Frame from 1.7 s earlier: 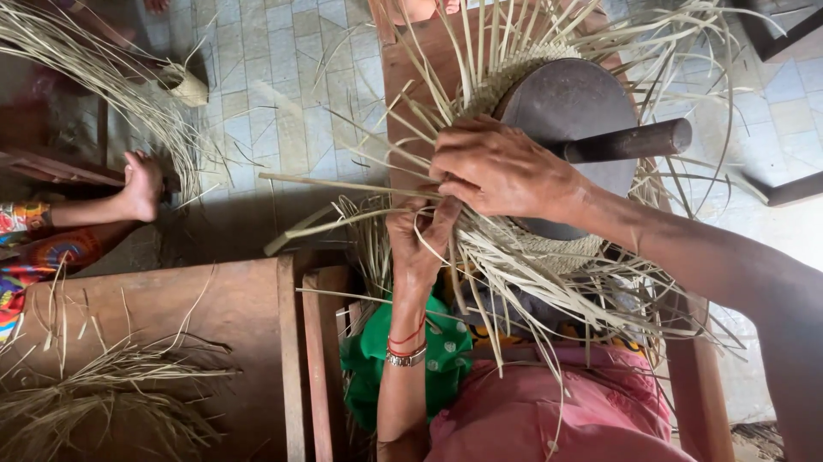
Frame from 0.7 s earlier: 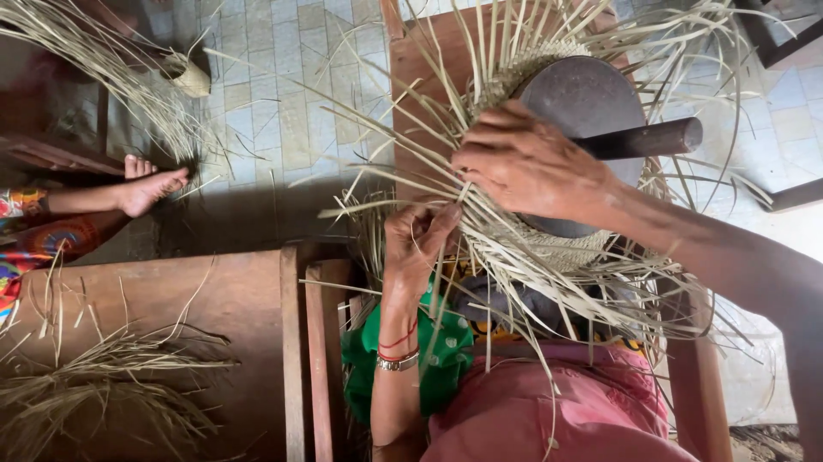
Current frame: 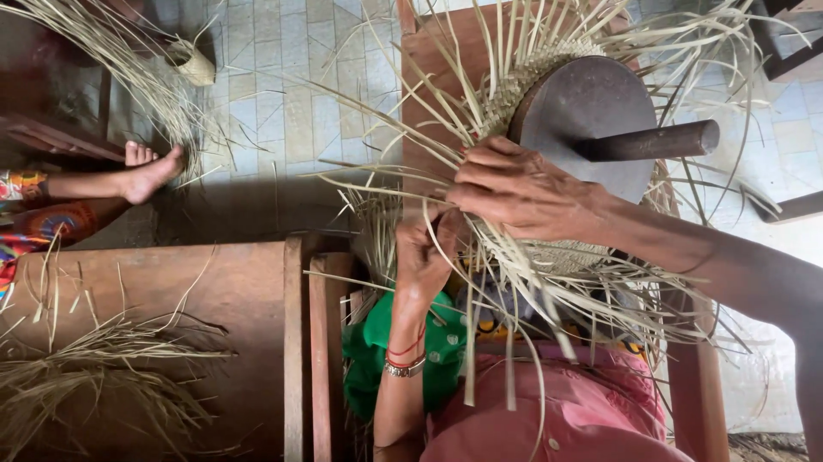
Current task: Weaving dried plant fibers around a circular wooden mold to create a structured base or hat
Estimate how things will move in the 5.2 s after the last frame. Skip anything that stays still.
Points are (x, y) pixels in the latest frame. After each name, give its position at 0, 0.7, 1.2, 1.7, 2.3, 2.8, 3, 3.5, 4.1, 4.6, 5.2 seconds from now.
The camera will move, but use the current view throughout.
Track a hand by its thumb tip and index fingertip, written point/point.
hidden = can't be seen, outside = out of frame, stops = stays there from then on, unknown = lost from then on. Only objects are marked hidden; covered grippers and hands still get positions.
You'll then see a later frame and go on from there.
partly woven straw hat with loose strands: (512, 241) (507, 238) (506, 234) (505, 235) (505, 229) (505, 225) (507, 227) (508, 228) (501, 219) (499, 218) (504, 223)
left hand: (450, 213)/(458, 232) (455, 207)/(468, 208) (454, 195)/(472, 203) (454, 194)/(463, 214) (458, 184)/(478, 201) (467, 186)/(472, 211) (465, 191)/(472, 211) (473, 188)/(480, 199) (469, 178)/(467, 205) (471, 178)/(457, 204) (476, 189)/(465, 208)
right hand: (468, 211)/(458, 200) (472, 209)/(474, 211) (475, 200)/(477, 203) (474, 196)/(482, 193) (483, 185)/(491, 189) (488, 184)/(493, 188) (479, 185)/(487, 192) (475, 171)/(480, 181) (510, 197)/(492, 167) (501, 191)/(484, 161) (477, 149)/(479, 162)

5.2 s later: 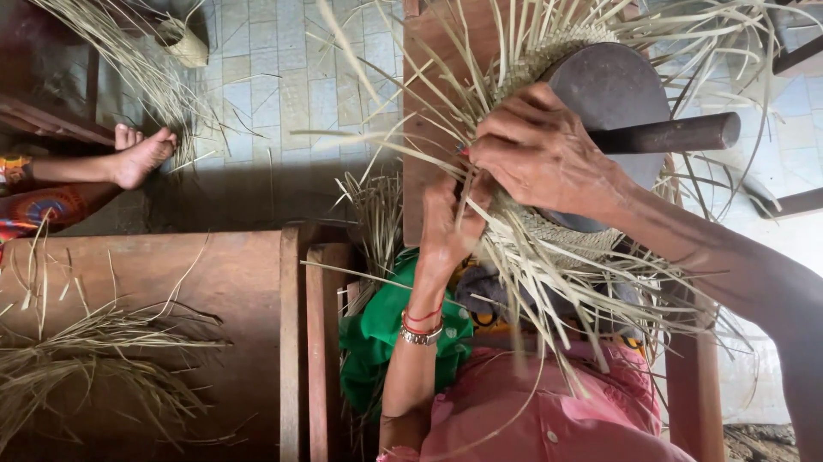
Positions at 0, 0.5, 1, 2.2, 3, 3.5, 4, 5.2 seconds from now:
partly woven straw hat with loose strands: (512, 218) (510, 215) (507, 195) (504, 196) (503, 229) (506, 225) (507, 220) (508, 207)
left hand: (483, 183)/(472, 202) (485, 169)/(467, 201) (495, 175)/(492, 162) (463, 195)/(466, 208) (454, 192)/(474, 202) (452, 185)/(467, 196) (461, 184)/(470, 187) (481, 162)/(492, 175)
right hand: (485, 141)/(487, 154) (501, 179)/(504, 175) (530, 272)/(522, 285) (543, 213)/(520, 158) (476, 200)/(481, 202) (479, 184)/(480, 187) (480, 178)/(482, 173) (498, 154)/(492, 161)

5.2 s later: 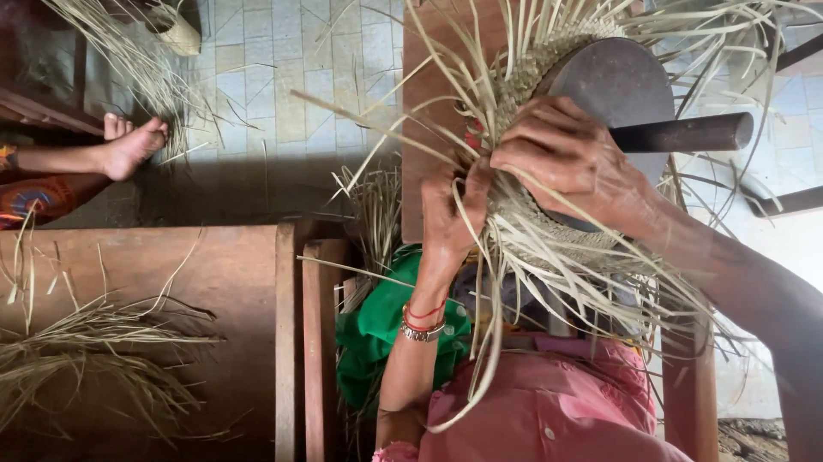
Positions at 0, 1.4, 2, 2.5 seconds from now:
partly woven straw hat with loose strands: (512, 205) (517, 107) (506, 189) (518, 232)
left hand: (486, 159)/(497, 172) (486, 155)/(485, 170) (468, 181)/(469, 198) (453, 194)/(468, 197)
right hand: (503, 151)/(496, 158) (469, 206)/(481, 206) (533, 194)/(517, 158) (469, 183)/(464, 183)

